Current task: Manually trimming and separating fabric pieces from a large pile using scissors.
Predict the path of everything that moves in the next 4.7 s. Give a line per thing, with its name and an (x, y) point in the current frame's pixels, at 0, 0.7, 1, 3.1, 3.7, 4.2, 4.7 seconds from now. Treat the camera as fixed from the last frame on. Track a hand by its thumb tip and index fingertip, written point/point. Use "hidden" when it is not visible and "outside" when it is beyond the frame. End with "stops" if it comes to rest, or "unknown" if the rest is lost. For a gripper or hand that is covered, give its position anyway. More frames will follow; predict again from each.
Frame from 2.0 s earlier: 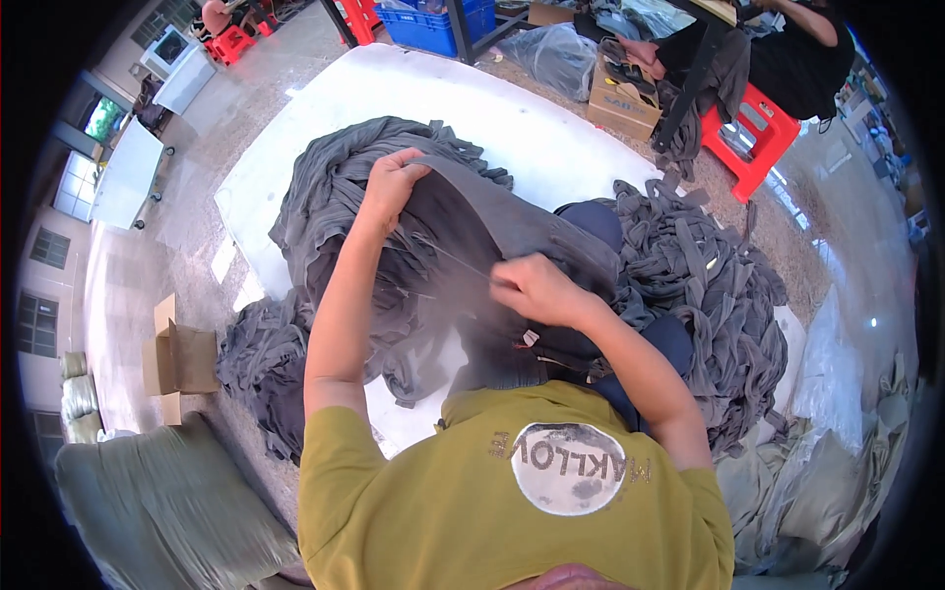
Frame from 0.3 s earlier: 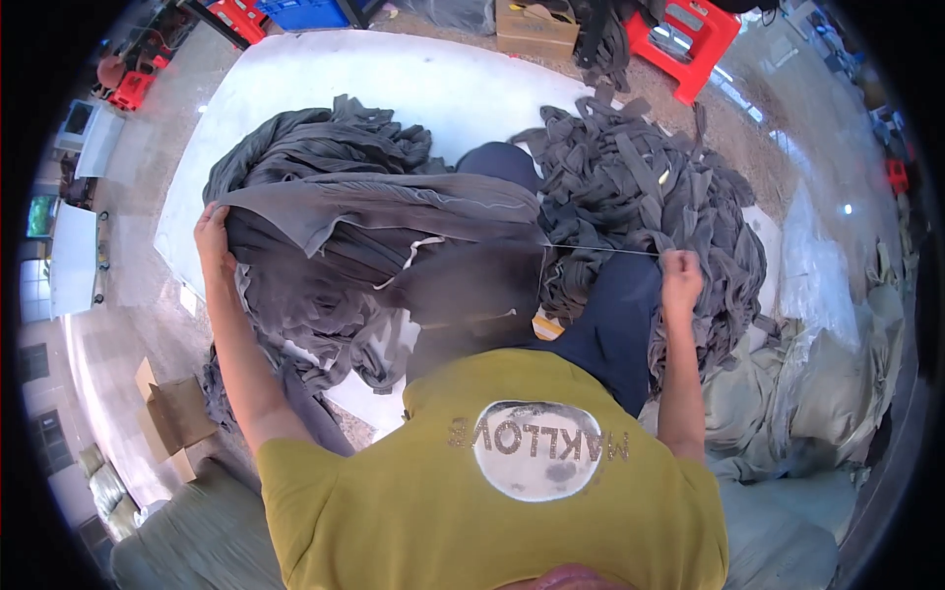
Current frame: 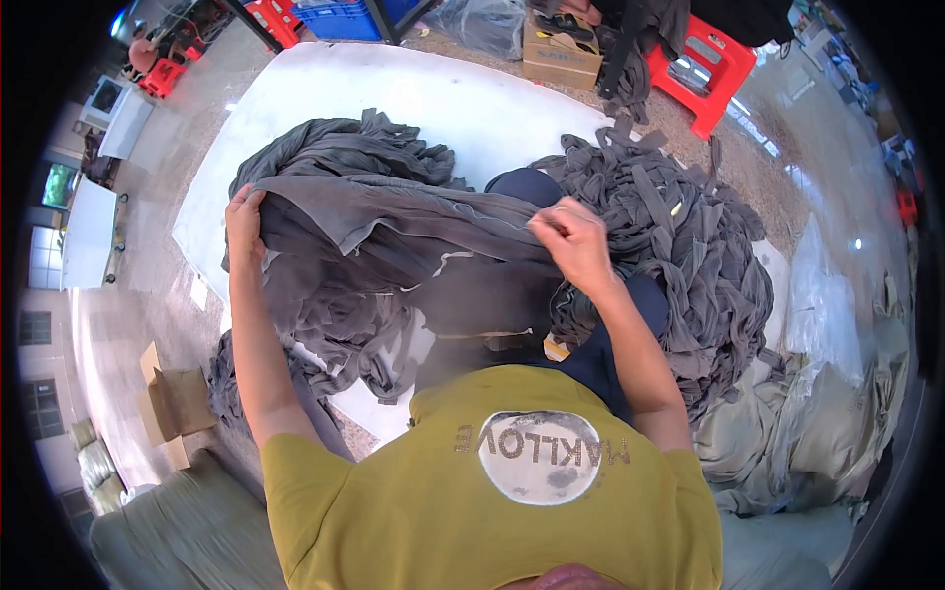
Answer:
grey pleated fabric piece: hidden hidden hidden (691, 253) (726, 233) (685, 146) (545, 253)
small metal thread snips: hidden (572, 182) (635, 254) (715, 540) (797, 406) (828, 159) (831, 287)
white thread: (495, 211) (501, 215) (577, 268) hidden hidden hidden hidden
left hand: (261, 191)/(265, 183) (259, 195)/(264, 189) (233, 185)/(240, 175) (702, 200)/(706, 202) outside/(596, 0) outside unknown
right hand: (546, 223)/(548, 220) (564, 211)/(557, 214) (631, 278)/(631, 285) (706, 539)/(704, 542) (749, 272)/(754, 270) (811, 177)/(820, 165) (771, 325)/(773, 240)

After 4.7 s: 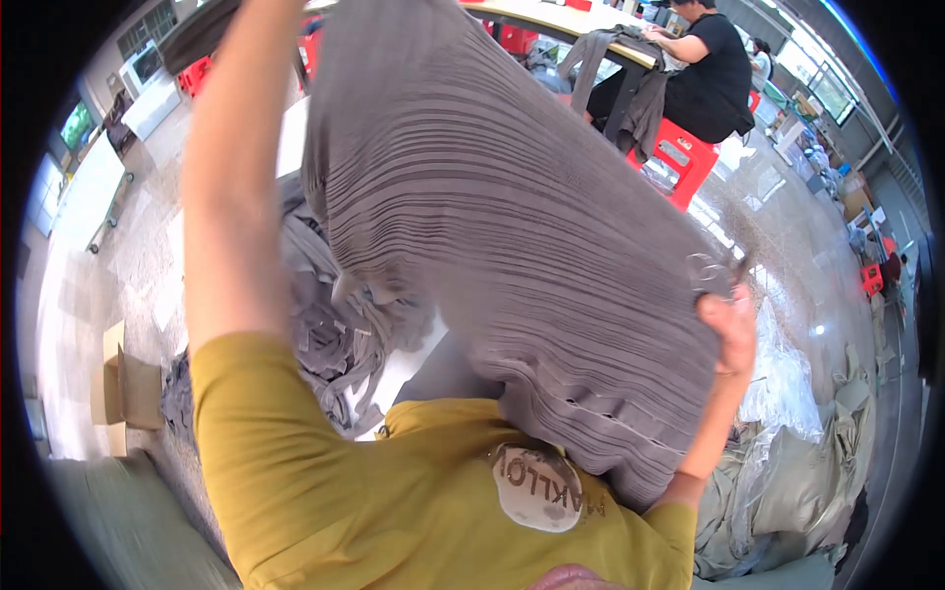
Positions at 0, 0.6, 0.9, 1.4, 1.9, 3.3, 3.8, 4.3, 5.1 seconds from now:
grey pleated fabric piece: (517, 251) (519, 313) (495, 327) (486, 296) (463, 281) (469, 315) (462, 305) (500, 300) (484, 303)
small metal thread snips: (737, 274) (625, 339) (507, 269) (472, 300) (437, 306) (445, 245) (459, 181) (542, 290) (517, 278)
left hand: outside (452, 273)/(452, 277) (460, 314)/(466, 317) (430, 319)/(424, 312) (424, 309)/(419, 293) (412, 323)/(408, 323) (363, 288)/(363, 284) (482, 366)/(488, 360) (385, 343)/(495, 395)
right hand: (689, 307)/(688, 255) (618, 341)/(621, 339) (505, 271)/(505, 257) (470, 306)/(469, 309) (443, 316)/(440, 321) (434, 258)/(442, 264) (457, 191)/(464, 195) (542, 295)/(546, 291) (512, 282)/(514, 279)

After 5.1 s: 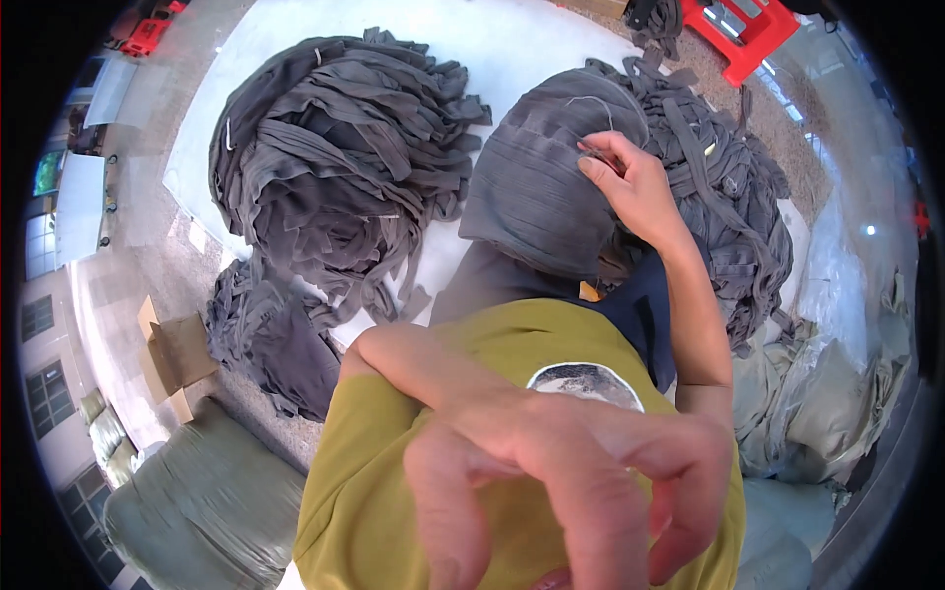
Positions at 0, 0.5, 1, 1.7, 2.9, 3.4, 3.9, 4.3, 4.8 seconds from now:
grey pleated fabric piece: (546, 177) (546, 177) (546, 177) (575, 179) (603, 165) (582, 144) (571, 143) (570, 148) (563, 147)
small metal thread snips: (595, 152) (571, 144) (560, 132) (557, 133) (721, 155) (665, 193) (649, 216) (636, 212) (647, 204)
left hand: outside (340, 447)/(475, 497) (305, 365)/(354, 403) (542, 146)/(538, 146) (643, 211)/(647, 194) (622, 191)/(628, 183) (624, 193)/(628, 183) (620, 207)/(622, 206) (609, 207)/(611, 207)
right hand: (589, 158)/(590, 151) (584, 149)/(587, 148) (573, 138)/(576, 136) (578, 133)/(576, 134) (699, 166)/(696, 177) (665, 211)/(664, 210) (645, 230)/(648, 231) (638, 222)/(642, 227) (636, 215)/(644, 187)

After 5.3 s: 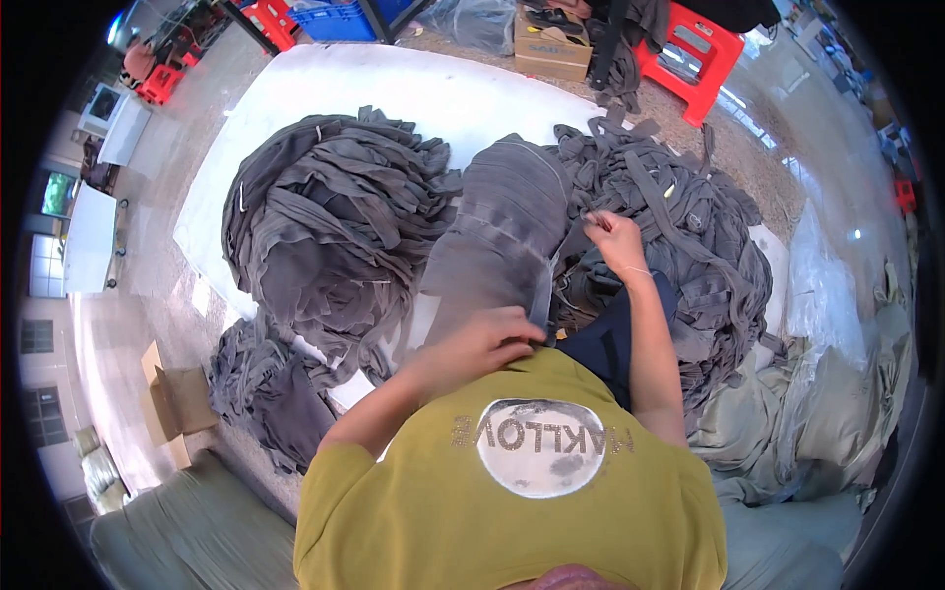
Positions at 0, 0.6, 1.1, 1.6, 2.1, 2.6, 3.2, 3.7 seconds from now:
grey pleated fabric piece: (495, 236) (496, 219) (490, 230) (467, 278) (481, 290) (499, 286) (460, 275) (467, 274)
small metal thread snips: (588, 220) (522, 195) (570, 132) (544, 182) (514, 238) (645, 185) (451, 204) (618, 147)
left hand: (525, 353)/(537, 339) (497, 257)/(500, 252) (491, 348)/(488, 337) (500, 380)/(486, 375) (439, 294)/(439, 300) (441, 251)/(450, 250) (368, 221)/(364, 221) (366, 196)/(363, 197)
right hand: (587, 223)/(587, 220) (525, 194)/(531, 190) (563, 141)/(574, 139) (565, 153)/(572, 156) (510, 242)/(515, 237) (620, 204)/(625, 208) (447, 230)/(453, 221) (599, 161)/(595, 169)

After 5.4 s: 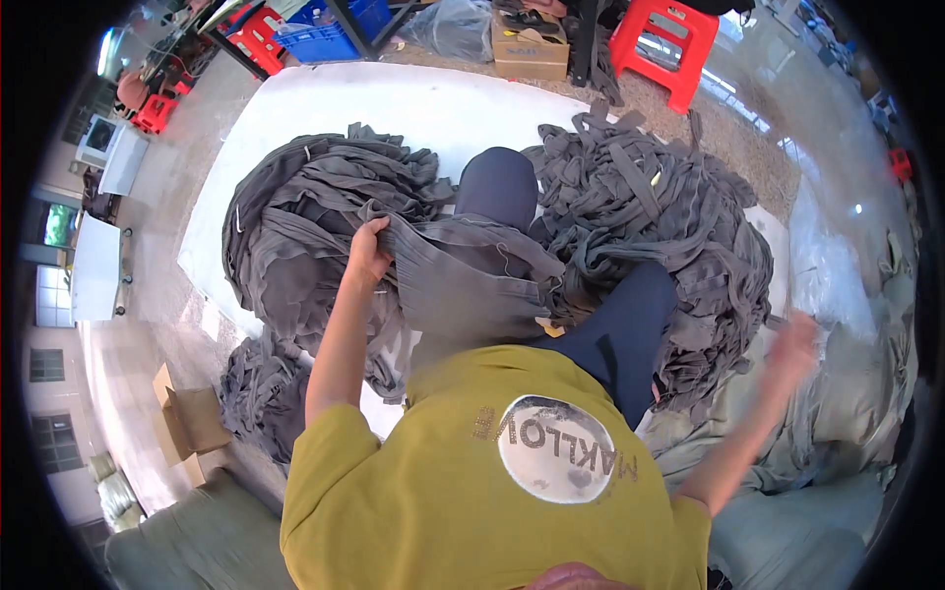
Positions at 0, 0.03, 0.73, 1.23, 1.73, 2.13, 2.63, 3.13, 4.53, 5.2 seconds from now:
grey pleated fabric piece: (470, 277) (472, 278) (482, 278) (483, 271) (492, 263) (492, 258) (273, 173) hidden hidden hidden
grey pleated fabric piece: hidden hidden hidden hidden hidden hidden hidden hidden (714, 266) (503, 255)
small metal thread snips: hidden hidden hidden (498, 218) (579, 187) hidden hidden hidden hidden (528, 182)
white thread: hidden hidden (527, 262) (550, 267) (577, 256) (527, 207) (829, 501) (632, 548) hidden hidden
left hand: (394, 212)/(401, 211) (393, 215)/(400, 215) (454, 258)/(427, 229) (468, 258)/(439, 226) (469, 254)/(447, 223) (455, 249)/(444, 224) (214, 167)/(191, 154) (617, 225)/(630, 212) (740, 217)/(734, 214) (415, 234)/(425, 231)
right hand: (817, 359)/(817, 348) (754, 324)/(752, 318) (632, 241)/(636, 247) (492, 225)/(494, 217) (553, 216)/(560, 215) (558, 203)/(563, 206) outside (626, 538)/(636, 537) (783, 308)/(795, 296) (506, 212)/(510, 208)

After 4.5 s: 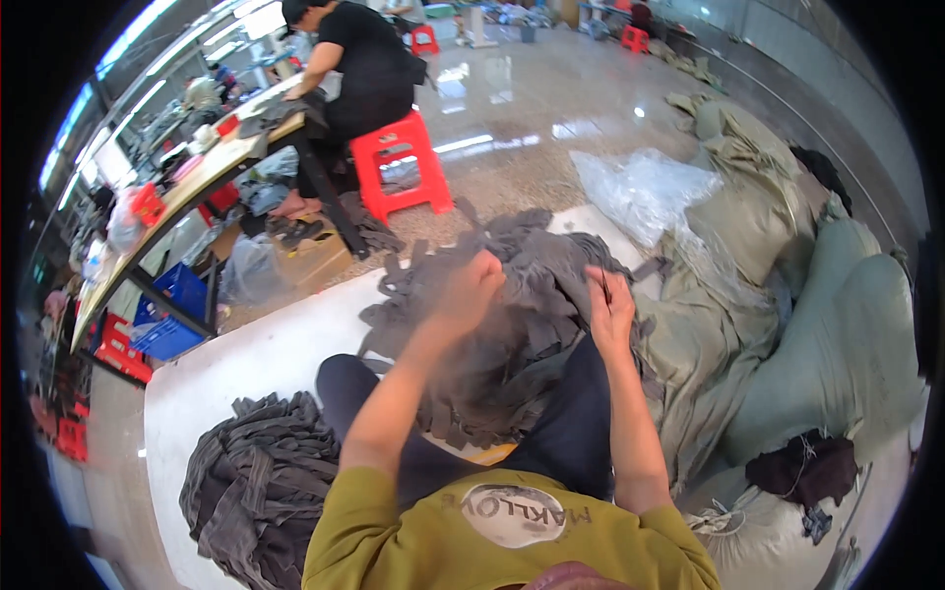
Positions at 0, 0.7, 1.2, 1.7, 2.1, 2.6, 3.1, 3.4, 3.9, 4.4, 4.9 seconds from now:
grey pleated fabric piece: (509, 324) (377, 445) (427, 413) (414, 425) (408, 423) (405, 432) (312, 439) (324, 417) (378, 421) (376, 417) (389, 405)
small metal thread snips: hidden (350, 389) (412, 355) (403, 387) (394, 393) (386, 379) (361, 183) (261, 280) (322, 324) (391, 369) (416, 357)
left hand: (496, 276)/(490, 279) (314, 471)/(320, 465) (411, 421)/(397, 420) (378, 414)/(382, 412) (395, 423)/(399, 420) (359, 429)/(366, 431) (210, 568)/(210, 561) (242, 468)/(238, 465) (389, 472)/(370, 467) (425, 439)/(389, 415) (390, 423)/(394, 424)
right hand: (587, 288)/(587, 271) (355, 417)/(355, 413) (411, 366)/(414, 365) (415, 392)/(418, 397) (401, 400)/(410, 402) (384, 395)/(382, 387) (347, 206)/(355, 213) (271, 279)/(279, 264) (415, 434)/(418, 429) (393, 390)/(401, 390) (419, 364)/(426, 364)

